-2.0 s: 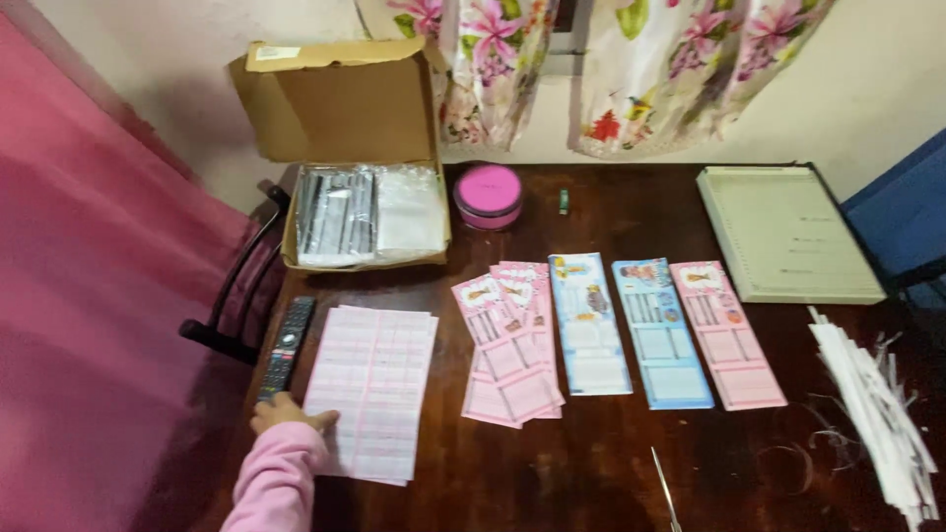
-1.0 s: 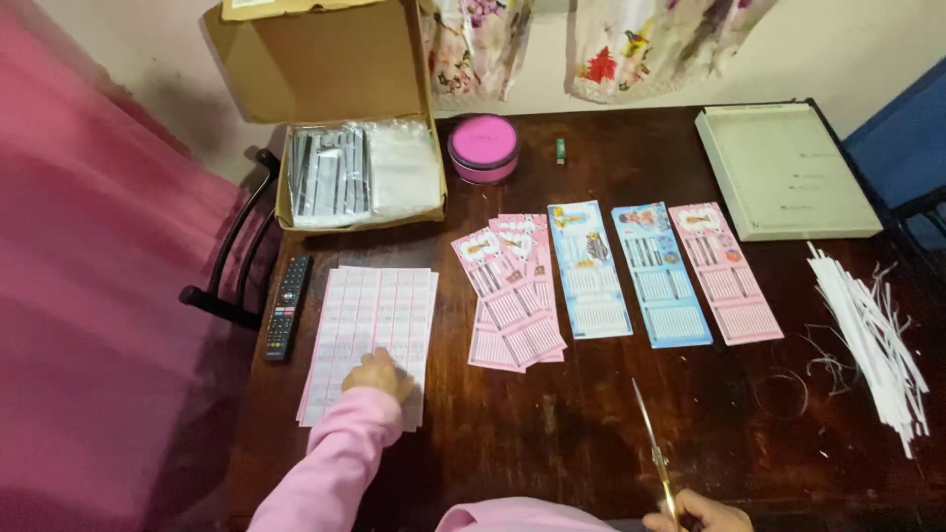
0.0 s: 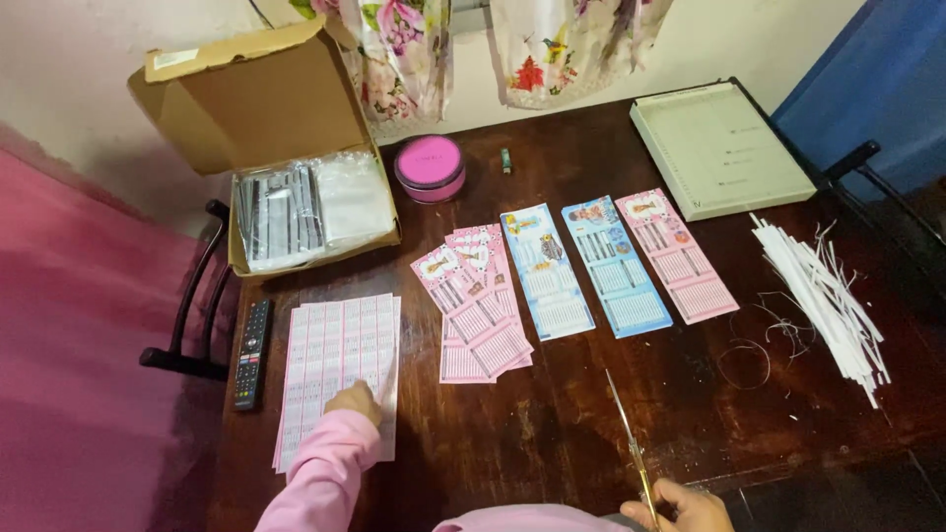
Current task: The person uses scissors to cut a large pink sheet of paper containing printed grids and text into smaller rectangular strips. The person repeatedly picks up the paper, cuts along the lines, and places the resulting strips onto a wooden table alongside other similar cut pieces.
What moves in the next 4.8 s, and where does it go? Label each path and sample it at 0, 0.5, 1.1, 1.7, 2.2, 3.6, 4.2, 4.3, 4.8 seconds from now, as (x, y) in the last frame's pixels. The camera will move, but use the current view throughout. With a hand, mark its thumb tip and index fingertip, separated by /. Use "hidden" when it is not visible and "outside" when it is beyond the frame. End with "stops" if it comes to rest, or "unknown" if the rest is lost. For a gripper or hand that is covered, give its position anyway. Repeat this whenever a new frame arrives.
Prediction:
gold-handled scissors: (634, 448) (632, 441) (593, 405) (585, 446) (594, 453) (580, 408) (502, 353) (569, 345) (625, 357)
pink printed FIFA sheet: (343, 378) (344, 357) (288, 333) (346, 393) (349, 392) (338, 355) (451, 426) (483, 414) (509, 388)
left hand: (376, 404)/(361, 393) (336, 402)/(334, 392) (198, 353)/(203, 339) (395, 444)/(400, 433) (409, 430)/(383, 421) (309, 400)/(314, 399) (431, 383)/(437, 362) (399, 375)/(381, 303) (475, 395)/(475, 380)
right hand: (625, 504)/(656, 519) (623, 501)/(656, 506) (583, 463)/(624, 450) (587, 508)/(613, 500) (595, 511)/(626, 506) (581, 476)/(615, 453) (517, 382)/(515, 366) (559, 382)/(556, 371) (589, 394)/(594, 381)

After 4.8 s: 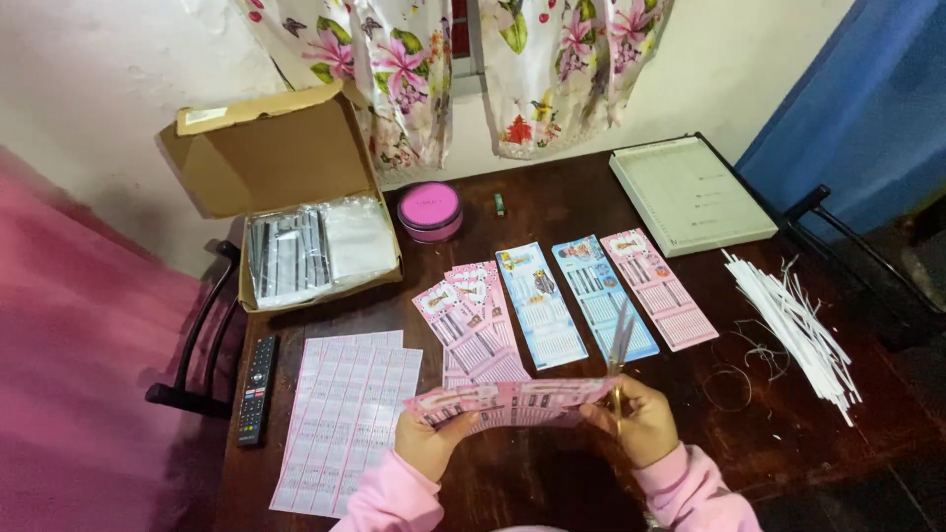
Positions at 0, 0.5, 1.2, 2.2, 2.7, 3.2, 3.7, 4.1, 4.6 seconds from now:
gold-handled scissors: (615, 372) (587, 396) (607, 296) (535, 394) (536, 396) (538, 401) (541, 397) (537, 396) (532, 410)
pink printed FIFA sheet: (510, 402) (508, 428) (493, 365) (401, 183) (423, 189) (429, 192) (432, 187) (432, 193) (436, 205)
left hand: (475, 416)/(475, 401) (469, 441)/(471, 425) (454, 417)/(457, 385) (401, 282)/(369, 209) (413, 295)/(382, 222) (416, 299)/(386, 227) (414, 311)/(381, 241) (413, 311)/(376, 241) (417, 329)/(388, 258)
right hand: (584, 410)/(588, 398) (566, 440)/(567, 420) (574, 347)/(574, 327) (559, 482)/(555, 464) (562, 486)/(556, 467) (564, 493)/(557, 468) (549, 480)/(560, 467) (545, 478)/(562, 469) (542, 476)/(560, 477)

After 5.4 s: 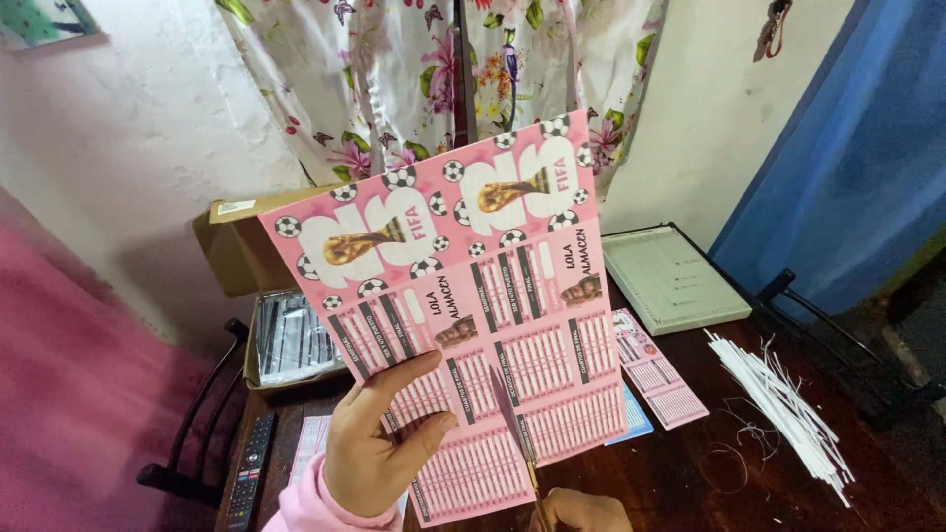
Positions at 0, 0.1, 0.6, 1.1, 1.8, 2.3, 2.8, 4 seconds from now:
gold-handled scissors: (528, 461) (528, 465) (521, 475) (525, 470) (525, 472) (520, 470) (524, 462) (521, 480)
pink printed FIFA sheet: (470, 328) (467, 326) (458, 327) (487, 372) (487, 374) (486, 372) (506, 413) (496, 423)
left hand: (448, 419)/(429, 359) (449, 421)/(428, 361) (444, 426)/(423, 367) (459, 476)/(445, 416) (460, 481)/(447, 421) (437, 457)/(418, 398) (448, 447)/(437, 396) (435, 385)/(506, 336)
right hand: (534, 523)/(551, 529) (533, 522)/(551, 531) (533, 528)/outside (533, 525)/(553, 520) (529, 522)/(543, 524) (530, 512)/(543, 518) (532, 502)/(550, 506) (534, 518)/(557, 523)

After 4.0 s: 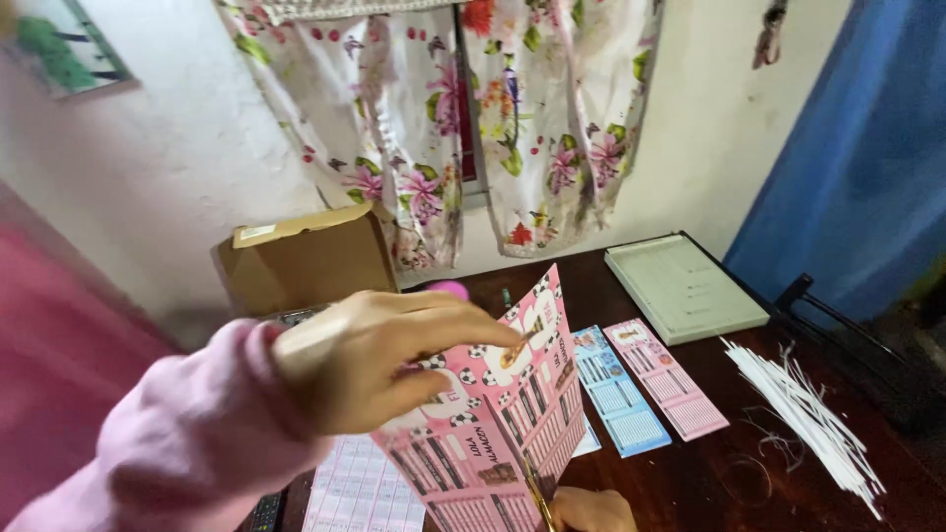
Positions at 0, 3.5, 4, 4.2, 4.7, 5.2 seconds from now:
gold-handled scissors: (535, 488) hidden hidden hidden (575, 455) (499, 439)
pink printed FIFA sheet: (495, 421) (466, 451) stops
pink printed FIFA sheet: (359, 495) outside (378, 517) (372, 504) (407, 426) (426, 492)
left hand: (438, 387)/(502, 338) outside outside outside (279, 496)/(271, 485) (352, 412)/(343, 402)

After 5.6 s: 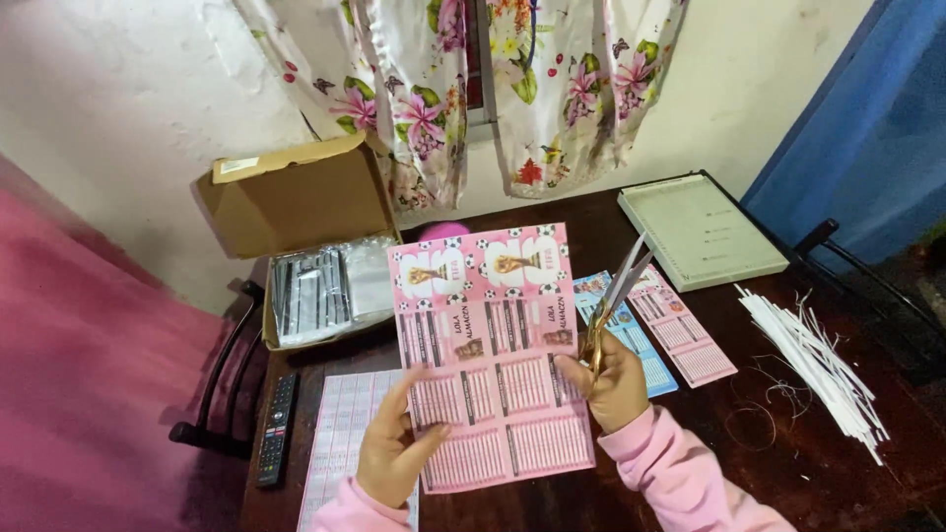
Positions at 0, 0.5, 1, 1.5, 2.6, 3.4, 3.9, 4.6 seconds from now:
gold-handled scissors: (600, 318) (581, 456) (564, 429) (563, 431) (561, 425) (562, 447) stops
pink printed FIFA sheet: (492, 358) (427, 250) (467, 223) (485, 236) (473, 231) (508, 285) (505, 292) (483, 316)
left hand: (442, 426)/(411, 363) (402, 346)/(377, 304) (439, 341)/(407, 286) (454, 354)/(424, 302) (446, 356)/(411, 305) (462, 405)/(436, 351) (463, 420)/(438, 368) (441, 399)/(400, 338)
right hand: (560, 360)/(563, 337) (601, 505)/(605, 494) (592, 520)/(581, 498) (590, 523)/(582, 502) (568, 504)/(590, 499) (557, 503)/(570, 501) (556, 491)/(571, 491) (561, 493)/(585, 498)

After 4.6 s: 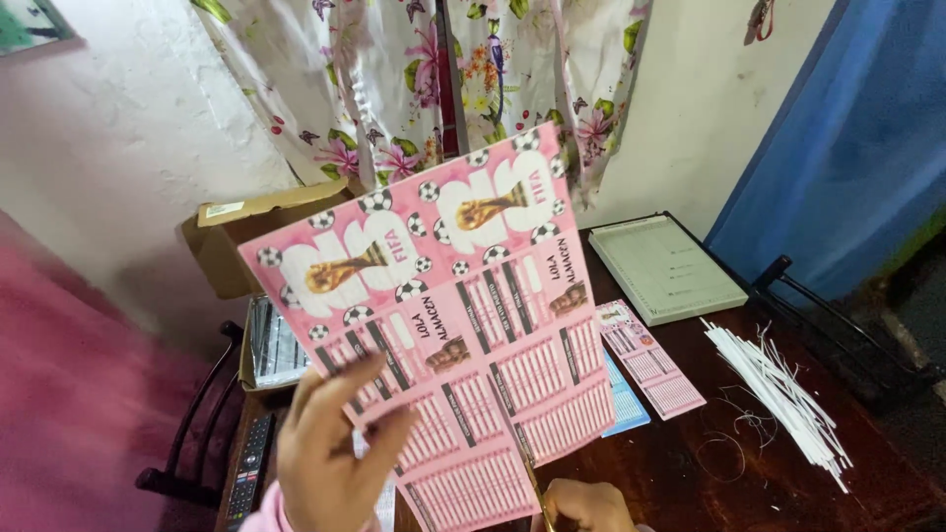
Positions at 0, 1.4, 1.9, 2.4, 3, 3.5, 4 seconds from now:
gold-handled scissors: (532, 473) (531, 482) (529, 473) (526, 463) (525, 469) (520, 489) (514, 486)
pink printed FIFA sheet: (455, 340) (484, 394) (486, 402) (495, 409) (491, 406) (470, 436) (484, 437)
left hand: (417, 417)/(380, 360) (433, 451)/(408, 401) (436, 456)/(411, 405) (447, 475)/(426, 424) (447, 476)/(423, 422) (423, 398)/(494, 360) (438, 410)/(512, 382)

